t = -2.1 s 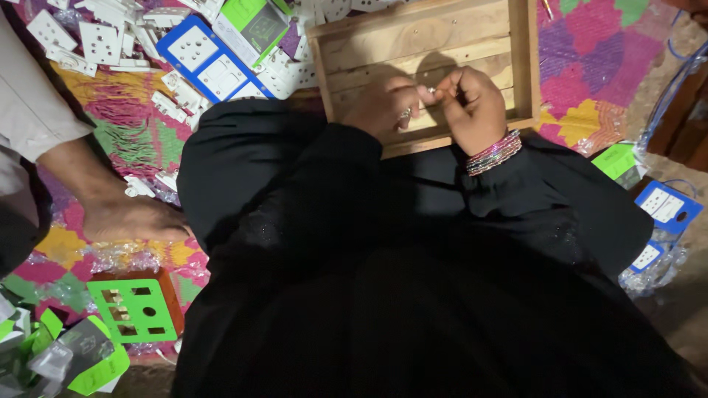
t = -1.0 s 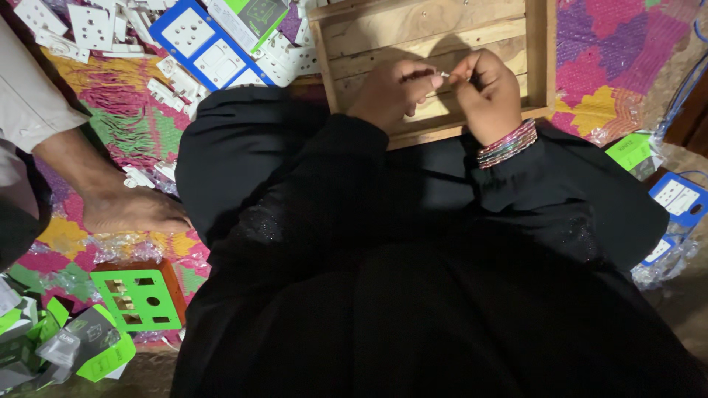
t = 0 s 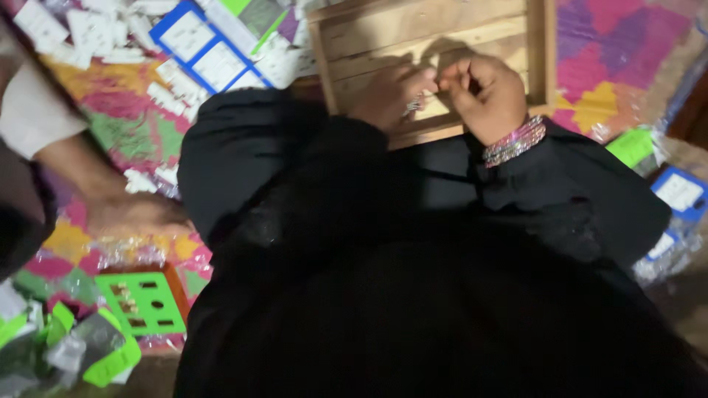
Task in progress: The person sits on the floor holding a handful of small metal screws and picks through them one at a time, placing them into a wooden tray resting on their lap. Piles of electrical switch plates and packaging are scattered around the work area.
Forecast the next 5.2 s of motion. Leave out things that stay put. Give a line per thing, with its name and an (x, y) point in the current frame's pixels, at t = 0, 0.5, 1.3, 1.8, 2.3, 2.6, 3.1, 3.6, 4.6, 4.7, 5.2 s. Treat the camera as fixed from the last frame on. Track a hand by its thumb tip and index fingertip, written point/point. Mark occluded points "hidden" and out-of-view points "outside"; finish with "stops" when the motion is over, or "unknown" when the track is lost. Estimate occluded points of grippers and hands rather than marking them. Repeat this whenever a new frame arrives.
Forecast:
handful of small metal screws: (414, 105) hidden hidden hidden hidden (437, 91) (428, 113) (420, 106) hidden hidden hidden
yellow screwdriver: hidden outside outside (265, 47) hidden hidden hidden hidden hidden hidden hidden
left hand: (429, 73)/(430, 98) (434, 98)/(428, 112) (446, 82)/(440, 99) (268, 25)/(283, 16) (459, 50)/(465, 60) (448, 50)/(464, 73) (440, 77)/(439, 103) (438, 78)/(442, 89) (433, 72)/(431, 83) stops
right hand: (454, 81)/(456, 80) outside outside (305, 65)/(314, 65) (467, 43)/(463, 36) (473, 86)/(469, 77) (439, 97)/(447, 101) (447, 83)/(453, 81) (446, 79)/(447, 77) stops

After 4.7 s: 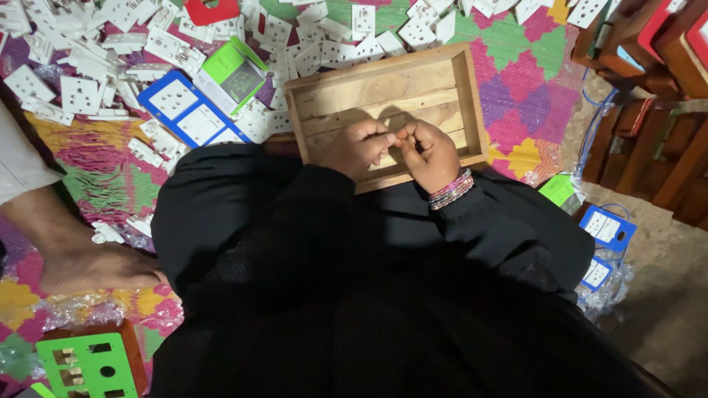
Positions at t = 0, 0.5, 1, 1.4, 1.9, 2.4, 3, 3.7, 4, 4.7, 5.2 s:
a few small metal screws: hidden hidden hidden hidden hidden (393, 144) (395, 145) (393, 145) (414, 146) hidden hidden
left hand: (390, 134)/(390, 143) (390, 134)/(389, 144) (390, 134)/(387, 146) (389, 134)/(387, 144) (392, 136)/(388, 148) (391, 136)/(387, 146) (393, 137)/(388, 149) (388, 131)/(382, 155) (381, 125)/(384, 156) (392, 138)/(397, 162) (391, 137)/(398, 162)
right hand: (401, 140)/(402, 138) (401, 140)/(402, 139) (400, 142)/(401, 140) (402, 142)/(402, 141) (403, 143)/(406, 142) (403, 145)/(405, 145) (402, 145)/(405, 146) (405, 148)/(407, 149) (422, 146)/(418, 138) (389, 157)/(401, 159) (392, 155)/(401, 161)

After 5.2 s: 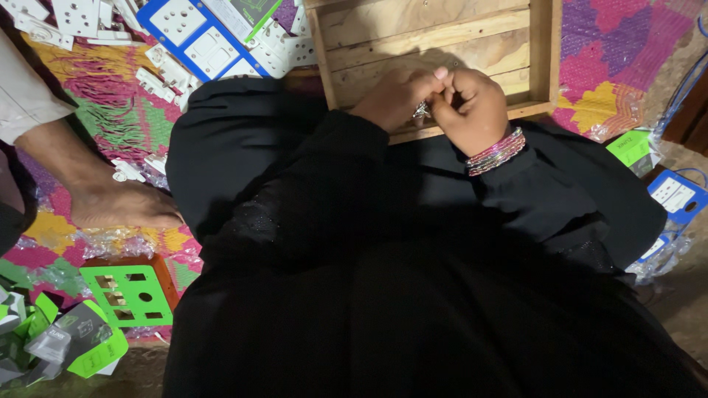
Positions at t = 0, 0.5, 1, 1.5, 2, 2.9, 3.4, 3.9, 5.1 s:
handful of small metal screws: (421, 111) (418, 101) (416, 101) (416, 102) (413, 105) (414, 106) (413, 97) (411, 95) (413, 84)
a few small metal screws: hidden hidden hidden hidden (446, 73) (446, 71) (465, 65) (465, 78) (433, 90)
left hand: (439, 69)/(442, 100) (437, 77)/(436, 86) (438, 73)/(433, 86) (437, 68)/(433, 81) (437, 66)/(437, 84) (439, 70)/(438, 81) (429, 79)/(431, 77) (421, 78)/(425, 73) (423, 82)/(427, 77)
right hand: (436, 92)/(447, 99) (448, 85)/(446, 82) (448, 78)/(452, 76) (448, 78)/(454, 78) (458, 74)/(461, 74) (461, 72)/(463, 71) (474, 63)/(474, 65) (477, 70)/(466, 54) (435, 95)/(433, 94)

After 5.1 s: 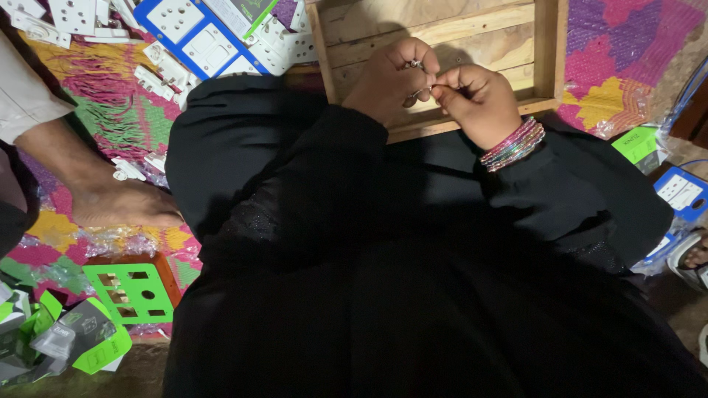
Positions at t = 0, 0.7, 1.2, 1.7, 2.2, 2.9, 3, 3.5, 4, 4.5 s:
handful of small metal screws: (415, 80) (398, 90) (388, 97) (387, 98) (389, 98) (392, 95) (391, 99) (393, 101) (393, 101) (410, 91)
a few small metal screws: (435, 85) (421, 77) hidden hidden hidden hidden hidden hidden hidden (434, 75)
left hand: (425, 77)/(429, 72) (419, 83)/(417, 80) (404, 70)/(405, 80) (405, 71)/(405, 77) (409, 70)/(410, 80) (410, 69)/(410, 80) (411, 69)/(411, 77) (414, 70)/(414, 78) (415, 70)/(413, 79) (427, 63)/(414, 87)
right hand: (437, 90)/(435, 89) (434, 85)/(441, 79) (425, 86)/(431, 80) (429, 81)/(434, 74) (431, 81)/(439, 77) (432, 83)/(444, 78) (434, 83)/(448, 80) (435, 84)/(452, 82) (435, 83)/(452, 82) (443, 81)/(447, 77)

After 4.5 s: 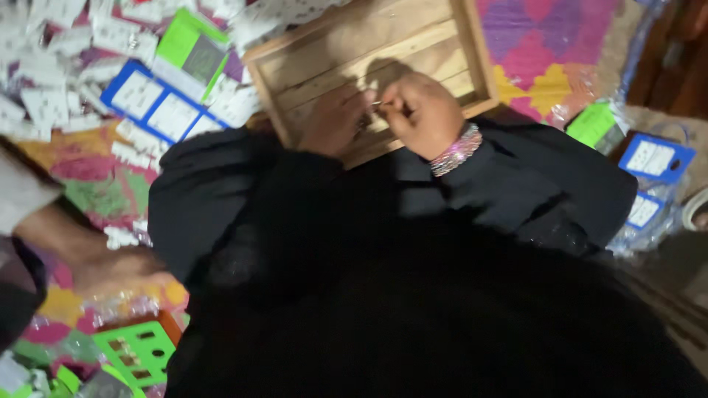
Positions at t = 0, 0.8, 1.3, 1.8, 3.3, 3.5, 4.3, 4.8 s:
a few small metal screws: (377, 103) (409, 92) hidden hidden (385, 101) (381, 102) (385, 94) (385, 90)
left hand: (371, 92)/(366, 115) (366, 78)/(380, 104) (377, 88)/(383, 115) (380, 88)/(390, 113) (376, 94)/(378, 103) (376, 95)/(378, 106) (373, 91)/(380, 106) (373, 90)/(381, 106)
right hand: (387, 107)/(389, 102) (422, 93)/(413, 77) (392, 97)/(397, 100) (390, 103)/(394, 110) (398, 101)/(395, 100) (394, 103)/(395, 102) (401, 96)/(400, 97) (404, 94)/(401, 95)

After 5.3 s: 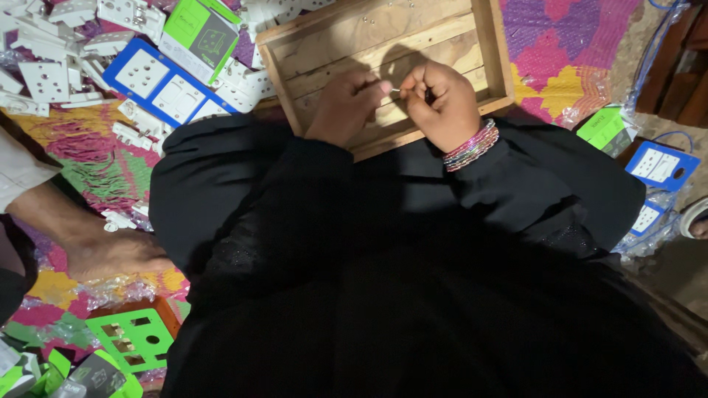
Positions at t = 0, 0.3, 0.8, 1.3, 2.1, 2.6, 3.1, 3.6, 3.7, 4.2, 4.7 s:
a few small metal screws: (395, 91) (396, 90) (402, 87) (424, 91) (397, 92) (393, 96) hidden hidden hidden hidden (398, 88)
right hand: (410, 92)/(412, 94) (414, 92)/(412, 93) (420, 89)/(417, 90) (433, 87)/(425, 78) (409, 92)/(410, 94) (400, 97)/(405, 93) (400, 103)/(408, 101) (405, 98)/(411, 96) (404, 97)/(412, 96) (402, 99)/(410, 98) (415, 92)/(415, 92)

